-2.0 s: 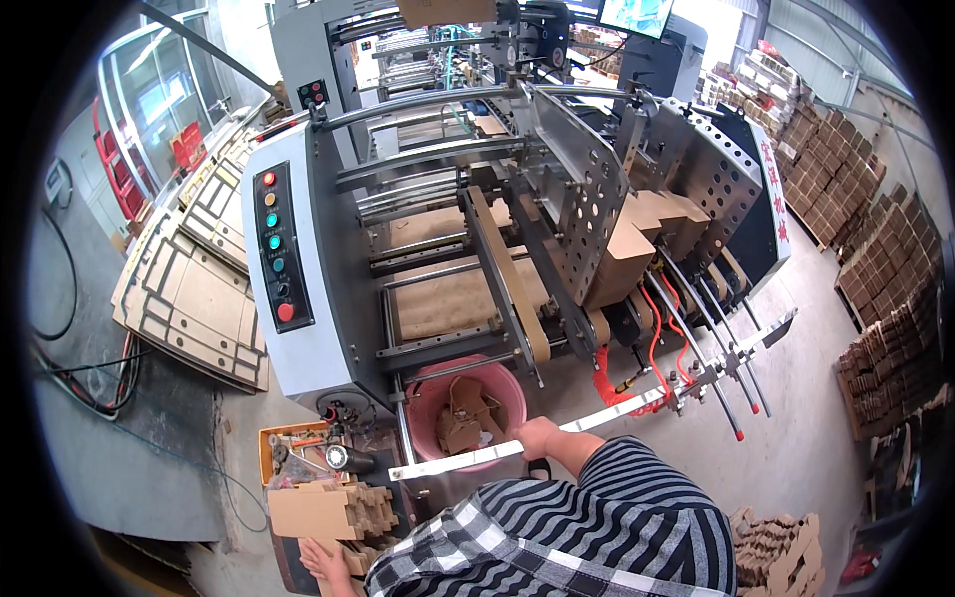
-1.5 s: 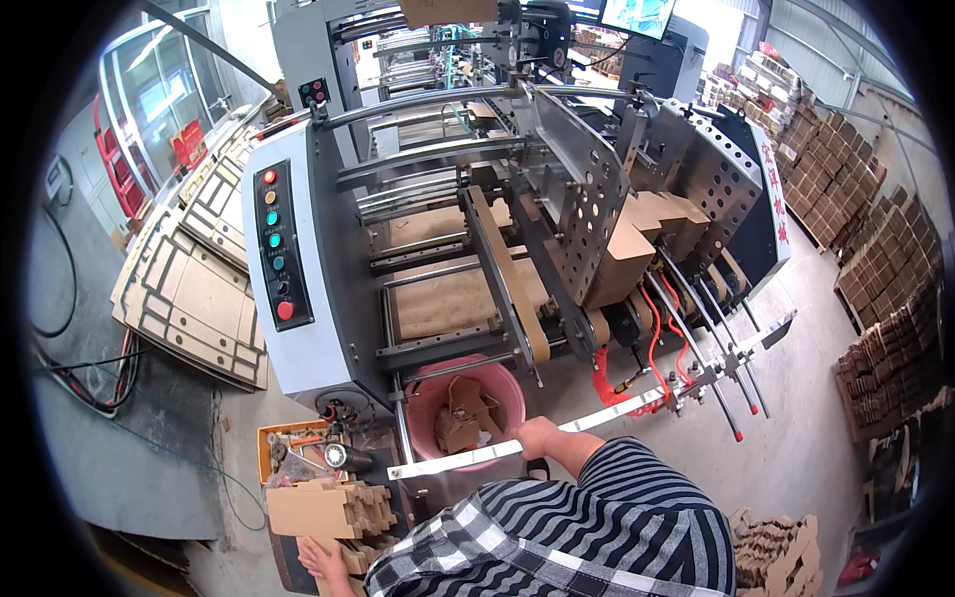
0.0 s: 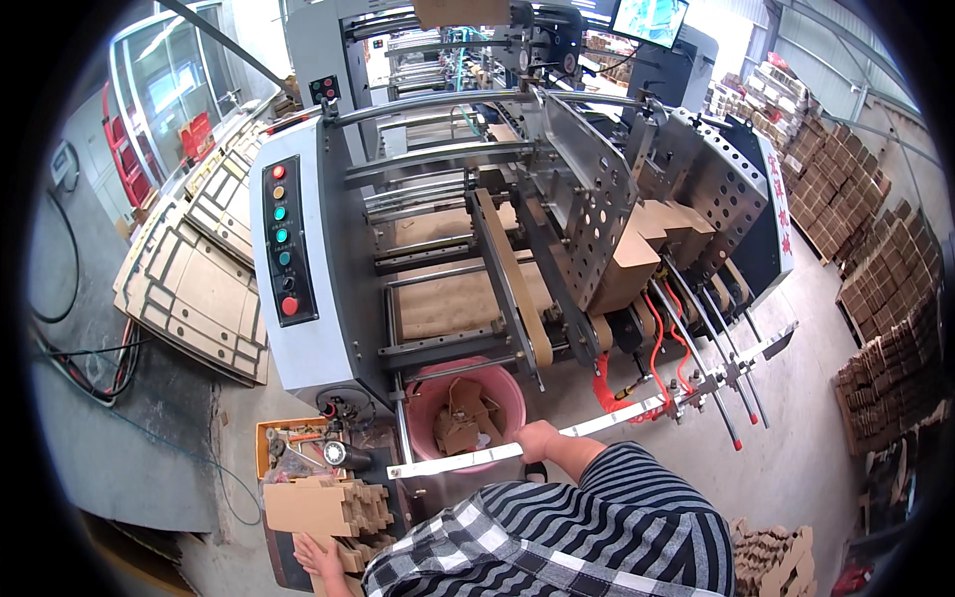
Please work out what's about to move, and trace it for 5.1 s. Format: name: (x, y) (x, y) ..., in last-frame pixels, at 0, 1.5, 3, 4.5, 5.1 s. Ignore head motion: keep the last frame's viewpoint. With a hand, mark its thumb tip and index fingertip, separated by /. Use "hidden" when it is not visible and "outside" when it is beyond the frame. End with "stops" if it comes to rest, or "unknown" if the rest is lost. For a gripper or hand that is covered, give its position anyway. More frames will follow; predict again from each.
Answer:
stack of brown cardboard box blanks: (313, 533) (313, 533) (313, 533) (330, 559) (314, 569)
right hand: (525, 457)/(522, 445) (526, 457)/(525, 446) (502, 433)/(490, 418) (323, 473)/(327, 464) (315, 471)/(308, 463)

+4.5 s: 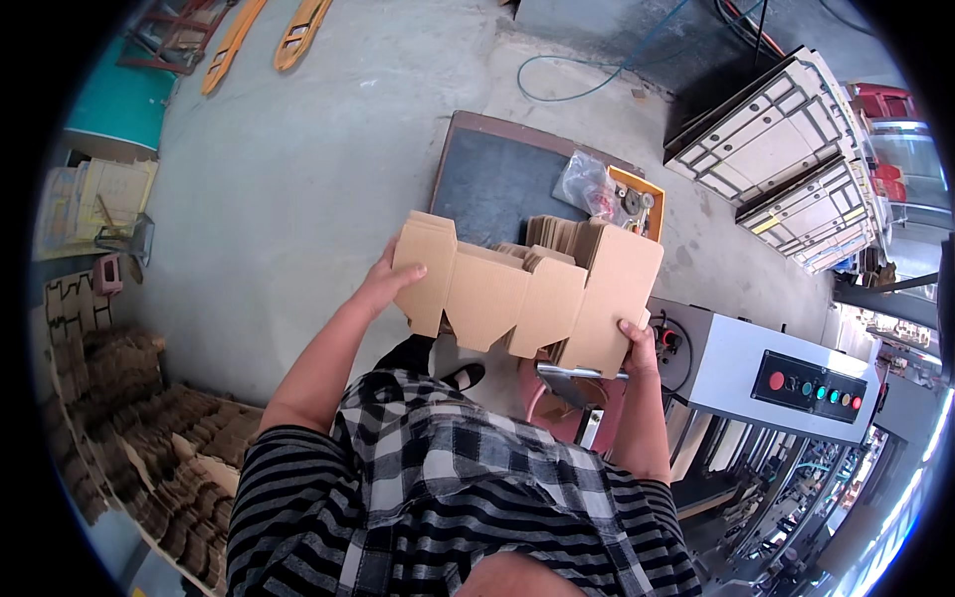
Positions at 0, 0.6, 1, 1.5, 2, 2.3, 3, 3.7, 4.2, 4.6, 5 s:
left hand: (425, 269)/(407, 235) (407, 281)/(382, 217) (396, 301)/(377, 217) (391, 314)/(401, 217) (494, 323)/(514, 247) (511, 326)/(516, 252) (507, 316)/(516, 250) (508, 325)/(513, 254) (501, 311)/(518, 250) stops
right hand: (623, 322)/(620, 309) (641, 341)/(640, 309) (605, 351)/(610, 321) (609, 344)/(613, 320) (606, 346)/(613, 321) (601, 349)/(605, 323) (591, 343)/(601, 318) (589, 342)/(597, 321) (590, 342)/(601, 317) (643, 333)/(655, 309) (600, 312)/(627, 313)

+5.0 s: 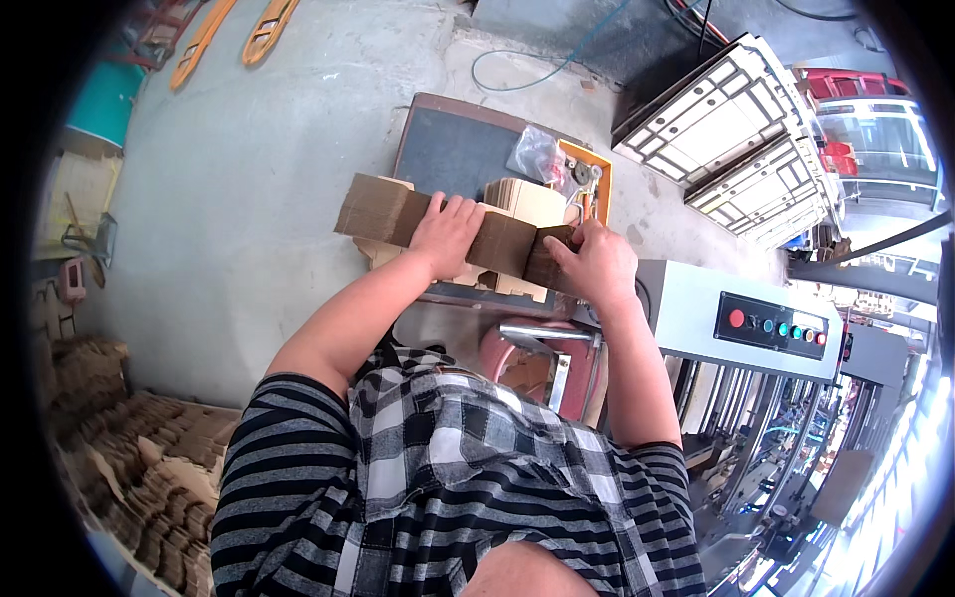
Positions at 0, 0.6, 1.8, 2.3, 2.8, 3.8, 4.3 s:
right hand: (558, 241)/(583, 244) (585, 243)/(593, 249) (572, 248)/(577, 253) (609, 292)/(616, 290) (574, 234)/(582, 238) (547, 289)/(575, 224) (495, 276)/(508, 207)

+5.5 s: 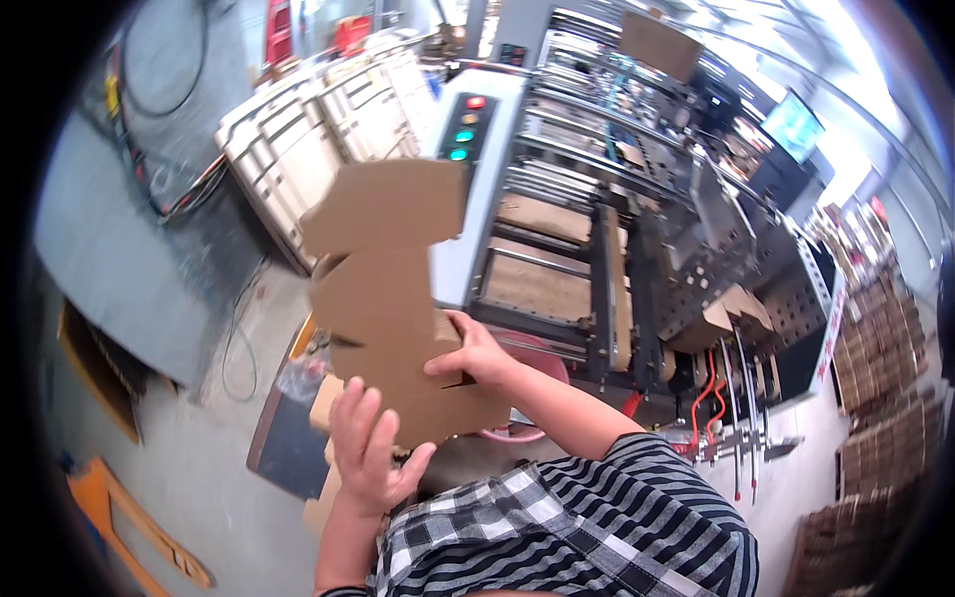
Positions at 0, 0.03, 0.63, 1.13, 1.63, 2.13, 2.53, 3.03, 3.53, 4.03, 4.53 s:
stack of brown cardboard box blanks: (397, 321) (422, 303) (796, 304) (763, 323) (738, 325) (729, 314) (723, 296) (715, 287) stops
left hand: (426, 448)/(391, 409) (437, 445)/(401, 408) (648, 355)/(665, 307) (654, 359)/(673, 312) (633, 382)/(657, 333) (625, 393)/(651, 343) unknown
right hand: (433, 367)/(433, 316) (459, 358)/(456, 310) (817, 340)/(808, 326) (783, 333)/(774, 330) (760, 326)/(750, 327) (750, 312)/(742, 314) (743, 294)/(736, 298) (731, 285)/(724, 288) (732, 288)/(717, 306) (736, 287)/(717, 298) (744, 316)/(737, 323)

